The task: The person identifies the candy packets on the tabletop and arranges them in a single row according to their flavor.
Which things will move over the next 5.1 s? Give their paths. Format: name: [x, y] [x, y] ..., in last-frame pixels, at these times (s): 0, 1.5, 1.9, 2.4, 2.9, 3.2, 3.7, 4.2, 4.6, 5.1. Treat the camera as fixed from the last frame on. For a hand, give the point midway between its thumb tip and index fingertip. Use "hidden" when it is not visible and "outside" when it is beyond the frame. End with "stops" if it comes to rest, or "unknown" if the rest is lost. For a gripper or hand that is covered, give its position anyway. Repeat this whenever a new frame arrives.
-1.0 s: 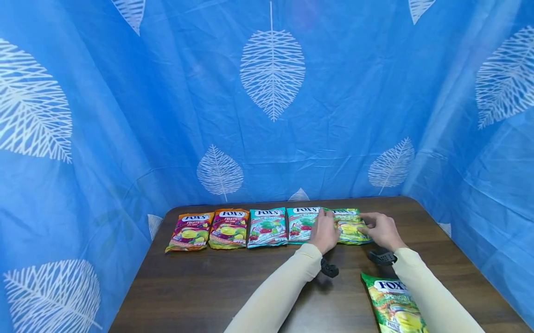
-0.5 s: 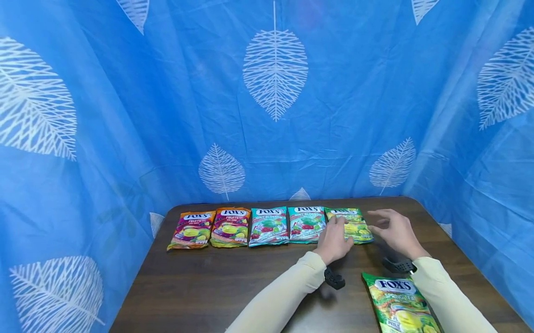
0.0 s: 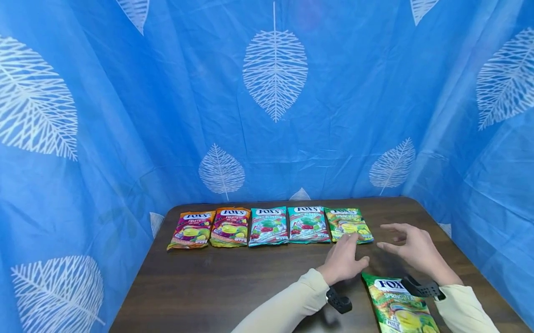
green Fox's Spring Tea candy packet: [400, 306] [400, 306] [400, 306] [400, 305] [400, 306] [400, 306] [399, 306] [402, 304] [405, 298] [411, 281]
left hand: [370, 249] [380, 301] [383, 306] [384, 315] [388, 316] [389, 317] [388, 316] [390, 310] [393, 295] [399, 277]
right hand: [383, 237] [420, 296] [415, 301] [414, 304] [414, 307] [416, 309] [417, 310] [416, 305] [420, 293] [423, 272]

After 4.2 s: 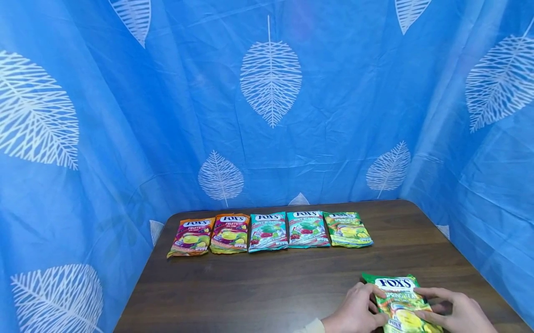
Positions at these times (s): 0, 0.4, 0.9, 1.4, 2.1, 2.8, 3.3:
green Fox's Spring Tea candy packet: [403, 305] [406, 300] [411, 282] [411, 257] [394, 231] [383, 229] [383, 230]
left hand: [391, 312] [394, 297] [399, 278] [400, 254] [386, 231] [378, 229] unknown
right hand: [417, 306] [421, 294] [423, 273] [422, 246] [409, 226] [399, 225] [399, 226]

